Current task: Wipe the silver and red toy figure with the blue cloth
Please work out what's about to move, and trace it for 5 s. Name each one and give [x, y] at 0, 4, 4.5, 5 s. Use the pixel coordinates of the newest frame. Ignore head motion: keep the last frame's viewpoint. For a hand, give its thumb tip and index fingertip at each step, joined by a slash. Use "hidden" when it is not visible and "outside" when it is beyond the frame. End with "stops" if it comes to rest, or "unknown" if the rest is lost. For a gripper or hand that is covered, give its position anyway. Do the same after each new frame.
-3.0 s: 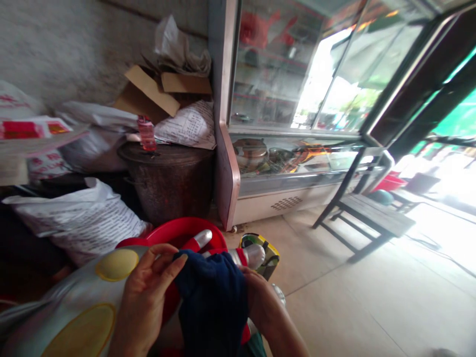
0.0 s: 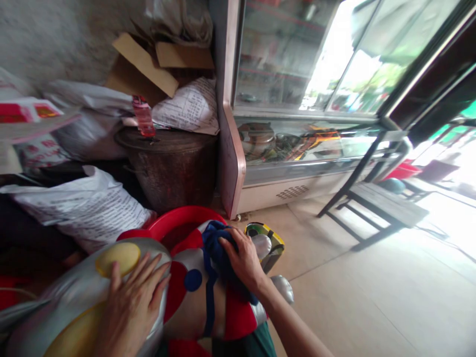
blue cloth: [221, 253] [274, 256] [294, 252] [263, 250]
silver and red toy figure: [177, 290] hidden [175, 279] [172, 273]
right hand: [215, 243]/[215, 238] [287, 238]/[274, 234] [321, 241]/[298, 232] [261, 243]/[261, 223]

